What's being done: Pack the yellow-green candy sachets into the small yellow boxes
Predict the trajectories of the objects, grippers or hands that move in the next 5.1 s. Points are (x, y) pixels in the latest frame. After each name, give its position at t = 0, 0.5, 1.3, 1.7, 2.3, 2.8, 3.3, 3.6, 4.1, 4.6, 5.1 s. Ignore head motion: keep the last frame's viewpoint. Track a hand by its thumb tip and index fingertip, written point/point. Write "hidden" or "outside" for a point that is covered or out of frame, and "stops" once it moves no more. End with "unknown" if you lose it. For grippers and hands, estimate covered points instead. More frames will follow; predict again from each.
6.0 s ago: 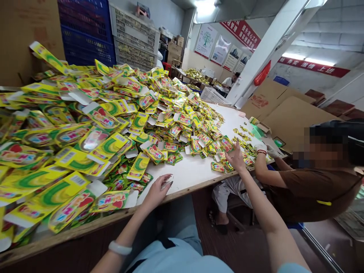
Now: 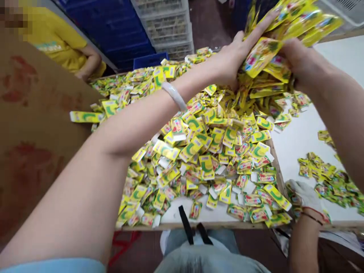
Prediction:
heap of yellow candy sachets: (273, 53) (199, 189) (184, 199) stops
small stack of candy sachets: hidden hidden hidden hidden (211, 224) (155, 236) (159, 234) (159, 235) (148, 229) (167, 237) (163, 240)
small yellow candy box: hidden hidden hidden hidden hidden (149, 229) (149, 229) (149, 229) (149, 229) (155, 227) (147, 237)
left hand: (239, 90)/(270, 21) (174, 221)/(167, 191) (185, 225)/(177, 209) (184, 220)/(177, 215) (154, 229)/(155, 225) (151, 214)/(150, 210) (149, 212)/(149, 210) (144, 217)/(146, 211) (143, 233)/(149, 222) (156, 233)/(155, 223) (151, 244)/(152, 236)

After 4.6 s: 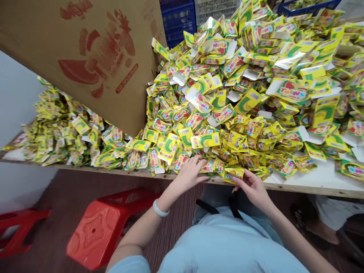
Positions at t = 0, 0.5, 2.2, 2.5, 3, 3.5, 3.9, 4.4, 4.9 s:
small stack of candy sachets: (233, 175) (239, 165) hidden hidden hidden hidden hidden hidden hidden
small stack of candy sachets: hidden hidden hidden (216, 167) (217, 164) (219, 159) (231, 158) (319, 179) outside
small yellow candy box: hidden hidden hidden hidden hidden hidden hidden (295, 115) (346, 118)
left hand: (209, 177)/(207, 162) (211, 176)/(210, 168) (214, 172)/(209, 165) (205, 166)/(206, 164) (208, 162)/(210, 161) (205, 157)/(208, 148) (222, 159)/(226, 151) (302, 130)/(300, 126) (356, 138)/(345, 122)
right hand: (231, 177)/(230, 175) (234, 170)/(232, 165) (231, 167)/(229, 158) (221, 169)/(225, 173) (221, 166)/(226, 169) (227, 159)/(231, 166) (230, 162)/(232, 158) (316, 180)/(312, 178) outside

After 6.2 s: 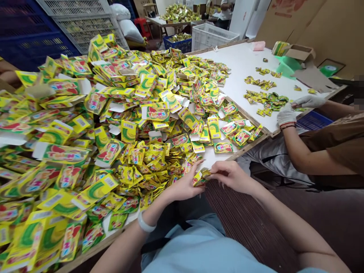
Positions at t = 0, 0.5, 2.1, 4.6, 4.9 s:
small yellow candy box: (201, 177) (237, 136) hidden hidden hidden
left hand: (204, 190)/(205, 161) (215, 174)/(209, 151) (73, 85)/(21, 63) (15, 98)/outside (13, 115)/outside
right hand: (209, 176)/(209, 179) (234, 137)/(235, 140) (212, 134)/(215, 126) outside (157, 81)/(166, 74)

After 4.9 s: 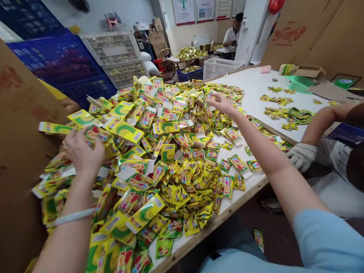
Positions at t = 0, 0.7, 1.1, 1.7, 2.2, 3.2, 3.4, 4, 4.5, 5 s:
handful of yellow candy boxes: hidden (232, 155) (191, 118) hidden hidden hidden hidden hidden hidden hidden
small stack of candy sachets: hidden hidden hidden (184, 244) (184, 241) (174, 263) (172, 262) (178, 247) outside (180, 272)
small yellow candy box: (146, 213) (146, 213) (146, 213) (146, 213) (146, 213) (146, 213) (146, 213) (167, 227) (147, 261) outside
left hand: (101, 137)/(88, 128) (143, 227)/(125, 218) outside/(130, 266) (163, 242)/(157, 230) (172, 253)/(167, 244) (163, 255)/(174, 240) (167, 260)/(173, 243) (151, 244)/(156, 224) (160, 264)/(168, 247) outside/(195, 261)
right hand: (203, 104)/(207, 98) (230, 160)/(235, 144) (186, 135)/(198, 107) (184, 244)/(183, 243) (189, 241)/(190, 239) (181, 251)/(181, 258) (175, 260)/(172, 247) (177, 253)/(176, 237) outside (182, 268)/outside

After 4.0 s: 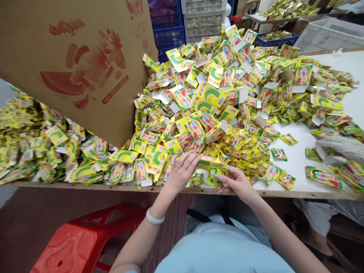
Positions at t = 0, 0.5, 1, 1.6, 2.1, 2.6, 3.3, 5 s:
small stack of candy sachets: (217, 176) (219, 198) (218, 188) hidden hidden hidden hidden hidden
small yellow candy box: (206, 162) (192, 170) (211, 193) (227, 201) hidden hidden hidden hidden
small stack of candy sachets: hidden hidden hidden hidden hidden (204, 171) (237, 167) hidden
small yellow candy box: hidden hidden hidden (214, 135) (214, 135) (214, 135) (212, 134) (327, 157)
left hand: (192, 165)/(200, 155) (204, 176)/(207, 172) (226, 206)/(223, 193) (235, 218)/(231, 188) (190, 176)/(194, 168) unknown
right hand: (218, 177)/(214, 170) (222, 196)/(216, 193) (221, 186)/(216, 191) (236, 207)/(231, 209) (217, 180)/(208, 175) (209, 176)/(210, 177) (236, 170)/(238, 170) (327, 165)/(329, 167)

